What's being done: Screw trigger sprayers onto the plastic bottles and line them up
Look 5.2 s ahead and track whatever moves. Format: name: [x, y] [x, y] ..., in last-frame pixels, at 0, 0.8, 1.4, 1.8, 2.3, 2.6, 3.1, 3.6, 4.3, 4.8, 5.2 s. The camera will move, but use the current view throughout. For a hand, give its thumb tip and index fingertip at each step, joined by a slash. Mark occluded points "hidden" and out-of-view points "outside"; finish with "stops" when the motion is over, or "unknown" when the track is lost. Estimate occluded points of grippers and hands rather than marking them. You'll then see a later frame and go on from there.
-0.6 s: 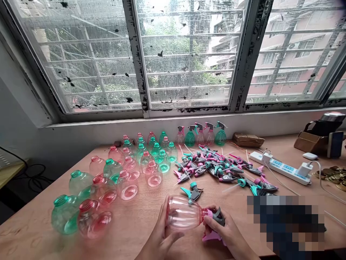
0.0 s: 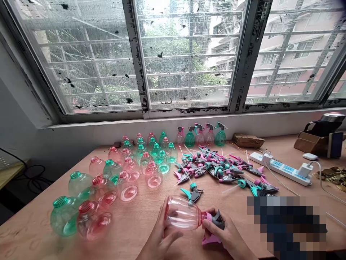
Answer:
left hand: [179, 230]/[168, 198] [182, 234]/[169, 197] [176, 226]/[164, 197] [180, 232]/[166, 197] [181, 233]/[166, 197] [181, 230]/[169, 197] [179, 228]/[168, 198] [180, 233]/[167, 197] [179, 230]/[167, 198] [183, 241]/[169, 197] [181, 231]/[168, 196]

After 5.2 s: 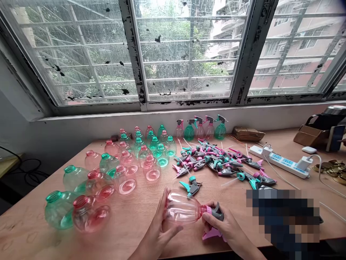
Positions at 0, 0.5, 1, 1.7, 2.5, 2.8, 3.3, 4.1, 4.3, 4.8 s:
left hand: [179, 224]/[166, 190] [181, 228]/[166, 190] [177, 220]/[164, 190] [178, 222]/[168, 191] [180, 225]/[166, 190] [180, 226]/[167, 191] [178, 221]/[167, 191] [180, 226]/[164, 190] [178, 224]/[167, 191] [176, 214]/[174, 192]

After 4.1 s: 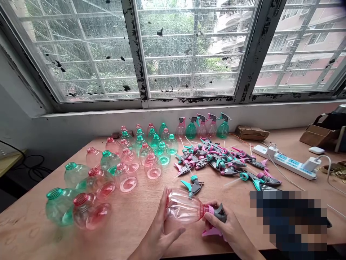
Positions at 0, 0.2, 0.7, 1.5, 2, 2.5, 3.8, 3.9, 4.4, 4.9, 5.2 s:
clear pink plastic bottle: [184, 207] [184, 207] [185, 205] [185, 211] [184, 212] stops
pink and grey trigger sprayer: [217, 214] [217, 215] [217, 214] [217, 215] [216, 217] [215, 216] [217, 218] [217, 219] [217, 220] [217, 223] [218, 224]
left hand: [181, 226]/[165, 189] [179, 223]/[168, 189] [177, 213]/[175, 191] [178, 228]/[170, 193] [171, 223]/[165, 192] [178, 241]/[165, 190] [178, 238]/[168, 190] [179, 238]/[167, 189] [179, 238]/[167, 190] [179, 235]/[166, 189] [179, 235]/[168, 192]
right hand: [204, 213]/[205, 209] [205, 214]/[206, 212] [205, 212]/[206, 209] [205, 215]/[206, 212] [204, 219]/[204, 213] [204, 215]/[205, 212] [205, 218]/[206, 215] [206, 218]/[206, 215] [205, 221]/[207, 219] [205, 223]/[207, 224] [206, 224]/[205, 225]

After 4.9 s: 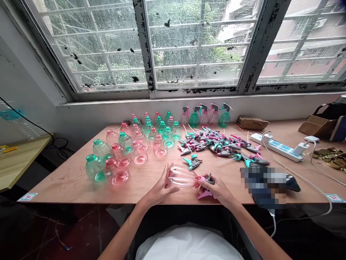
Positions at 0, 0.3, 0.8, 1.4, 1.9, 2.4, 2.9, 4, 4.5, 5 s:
clear pink plastic bottle: [183, 177] [184, 175] [185, 178] [183, 178] [184, 178] [183, 183] [182, 183] [237, 119] [229, 124] [228, 124]
pink and grey trigger sprayer: [208, 181] [208, 181] [210, 184] [209, 185] [208, 185] [208, 191] [207, 188] [243, 111] [234, 113] [232, 113]
left hand: [179, 187]/[170, 160] [179, 188]/[172, 161] [180, 192]/[173, 163] [179, 187]/[170, 161] [176, 182]/[170, 161] [173, 184]/[171, 163] [178, 191]/[174, 169] [177, 184]/[176, 167] [176, 185]/[174, 167] [173, 173]/[170, 159]
right hand: [198, 180]/[200, 183] [199, 180]/[198, 183] [202, 179]/[201, 187] [200, 187]/[200, 181] [199, 189]/[199, 181] [199, 193]/[198, 187] [198, 192]/[199, 186] [242, 110]/[244, 108] [231, 112]/[233, 109] unknown

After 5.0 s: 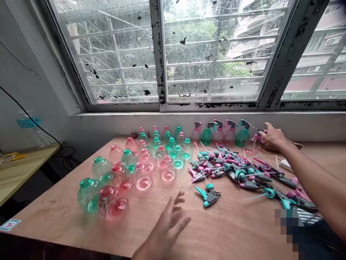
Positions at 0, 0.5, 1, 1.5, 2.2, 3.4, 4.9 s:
clear pink plastic bottle: [167, 170] [169, 176] [179, 210] [177, 207] [175, 208] [189, 210] [195, 212]
pink and grey trigger sprayer: hidden hidden [213, 159] [218, 144] [233, 191] [233, 226] [238, 225]
left hand: [186, 215]/[182, 191] [177, 177]/[177, 163] [187, 220]/[172, 190] [187, 219]/[174, 193] [184, 217]/[172, 190] [185, 216]/[180, 196] [192, 230]/[183, 195]

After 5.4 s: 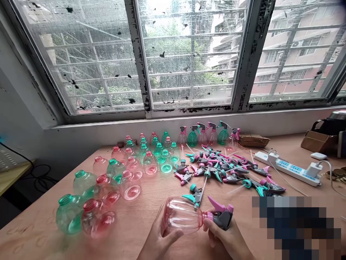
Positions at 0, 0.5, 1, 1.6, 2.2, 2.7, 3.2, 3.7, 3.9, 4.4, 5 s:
left hand: [179, 228]/[173, 198] [179, 228]/[170, 197] [178, 231]/[169, 198] [181, 232]/[174, 199] [181, 232]/[171, 198] [180, 235]/[171, 199] [181, 232]/[170, 198] [181, 232]/[170, 198] [181, 233]/[167, 197] [182, 235]/[167, 198] [181, 236]/[168, 198]

